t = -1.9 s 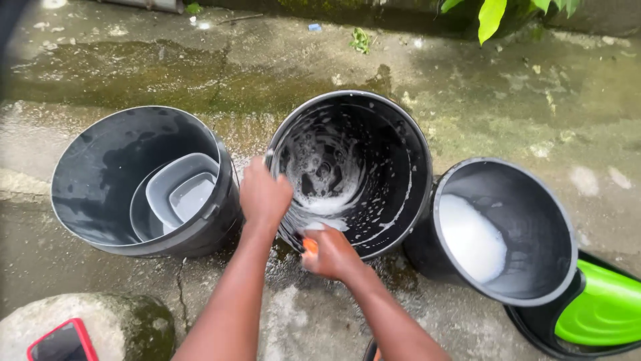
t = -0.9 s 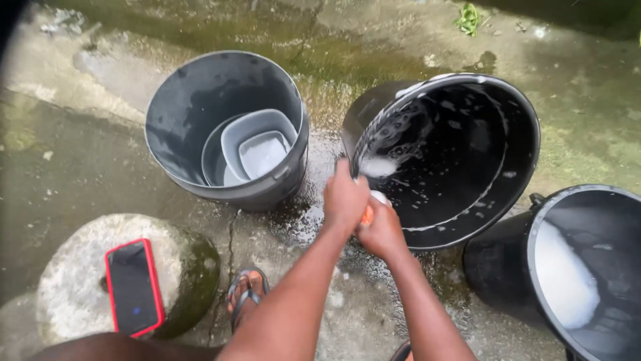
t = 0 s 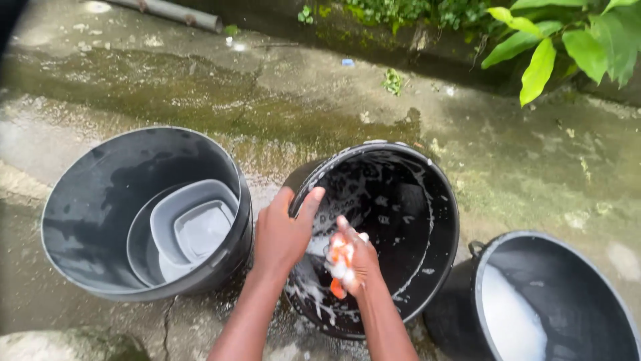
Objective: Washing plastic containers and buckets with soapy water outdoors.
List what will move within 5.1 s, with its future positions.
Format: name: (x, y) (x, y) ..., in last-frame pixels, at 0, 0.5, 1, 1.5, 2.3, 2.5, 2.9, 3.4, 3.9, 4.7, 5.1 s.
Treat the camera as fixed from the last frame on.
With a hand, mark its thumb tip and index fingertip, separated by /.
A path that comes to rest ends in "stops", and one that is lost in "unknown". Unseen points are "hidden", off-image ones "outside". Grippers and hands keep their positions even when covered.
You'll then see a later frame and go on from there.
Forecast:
black plastic bucket: (369, 236) (374, 227) (378, 217) (377, 217) (374, 220) (378, 219) (380, 227) (374, 233) (370, 233) (365, 229) (358, 248)
orange net sponge: (342, 263) (354, 220) (350, 207) (347, 194) (321, 235) (327, 238) (339, 245) (320, 254) (293, 267) (310, 295) (330, 318)
left hand: (318, 193)/(299, 204) (321, 192)/(304, 212) (326, 186)/(305, 205) (324, 188)/(305, 205) (322, 192)/(304, 212) (320, 194)/(299, 212) (335, 197)/(313, 214) (322, 190)/(302, 208) (298, 193)/(285, 209) (293, 216)/(272, 211) (288, 260)/(269, 246)
right hand: (339, 223)/(333, 235) (341, 242)/(333, 223) (335, 191)/(341, 183) (333, 204)/(335, 188) (329, 229)/(326, 218) (320, 217)/(321, 210) (351, 243)/(351, 234) (295, 260)/(296, 233) (293, 272)/(286, 247) (305, 313)/(309, 279) (345, 343)/(329, 315)

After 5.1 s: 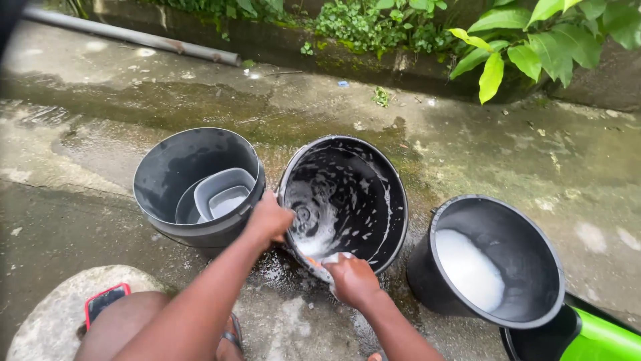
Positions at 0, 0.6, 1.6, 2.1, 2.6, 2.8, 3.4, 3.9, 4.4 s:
black plastic bucket: (343, 208) (355, 131) (356, 102) (400, 122) (369, 97) (369, 97) (390, 124) (415, 129) (370, 101)
orange net sponge: (324, 265) (350, 193) (331, 177) (321, 155) (353, 158) (361, 154) (323, 158) (359, 129) (354, 143)
left hand: (292, 215)/(278, 208) (320, 165)/(307, 153) (312, 174)/(313, 173) (327, 189)/(327, 170) (321, 175)/(323, 162) (320, 175)/(320, 169) (327, 191)/(324, 175) (335, 200)/(336, 184) (317, 184)/(312, 177)
right hand: (336, 282)/(324, 264) (360, 220)/(348, 207) (341, 199)/(327, 185) (337, 173)/(329, 156) (354, 168)/(348, 157) (362, 168)/(354, 162) (332, 170)/(324, 152) (331, 137)/(338, 120) (335, 155)/(340, 145)

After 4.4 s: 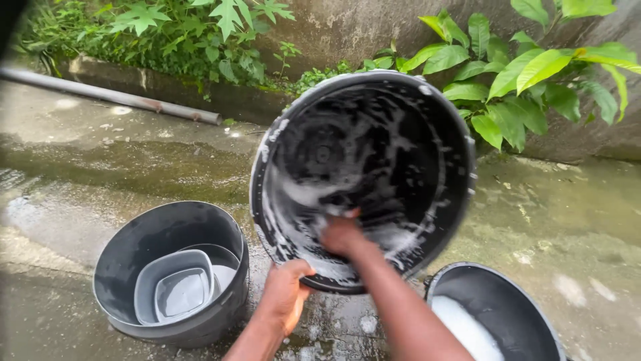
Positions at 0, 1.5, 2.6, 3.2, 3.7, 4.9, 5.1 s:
black plastic bucket: (361, 182) (346, 186) (343, 186) (366, 172) (370, 172) (426, 205) (369, 183)
orange net sponge: (343, 215) (318, 265) (366, 237) (328, 247) (368, 224) (339, 204) (324, 246)
left hand: (309, 270)/(304, 261) (290, 243)/(284, 224) (294, 260)/(282, 241) (314, 256)/(310, 231) (321, 265)/(314, 237) (332, 281)/(327, 253) (306, 263)/(296, 237)
right hand: (324, 228)/(327, 215) (320, 290)/(309, 268) (354, 266)/(346, 247) (328, 261)/(321, 235) (355, 250)/(350, 231) (327, 209)/(329, 187) (331, 254)/(322, 223)

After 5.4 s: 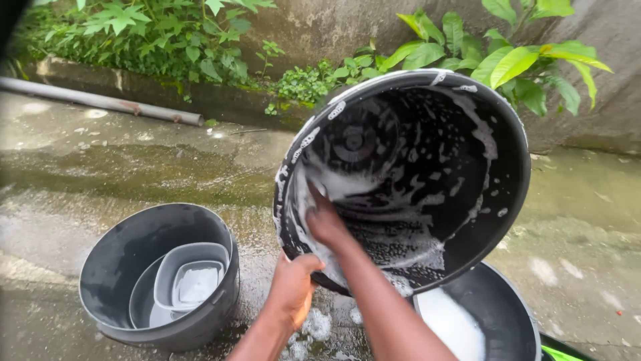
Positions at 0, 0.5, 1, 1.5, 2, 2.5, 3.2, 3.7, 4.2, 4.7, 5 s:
black plastic bucket: (401, 183) (389, 179) (397, 226) (350, 176) (330, 211) (329, 249) (326, 247) (328, 246) (335, 255) (333, 263) (321, 255)
orange net sponge: (309, 201) (311, 221) (322, 241) (306, 252) (324, 275) (324, 314) (302, 310) (291, 308) (303, 281) (302, 314) (297, 317)
left hand: (316, 259)/(309, 240) (311, 231)/(314, 223) (316, 241)/(317, 235) (287, 234)/(269, 198) (273, 246)/(260, 208) (265, 258)/(258, 242) (281, 237)/(286, 205) (295, 234)/(302, 207) (298, 238)/(306, 213) (295, 239)/(302, 214) (272, 240)/(273, 214)
right hand: (312, 216)/(311, 188) (309, 238)/(307, 208) (319, 257)/(317, 231) (313, 287)/(302, 259) (332, 301)/(316, 291) (324, 326)/(317, 313) (270, 281)/(269, 269) (281, 263)/(283, 254) (287, 294)/(292, 279) (297, 311)/(301, 305) (286, 328)/(288, 313)

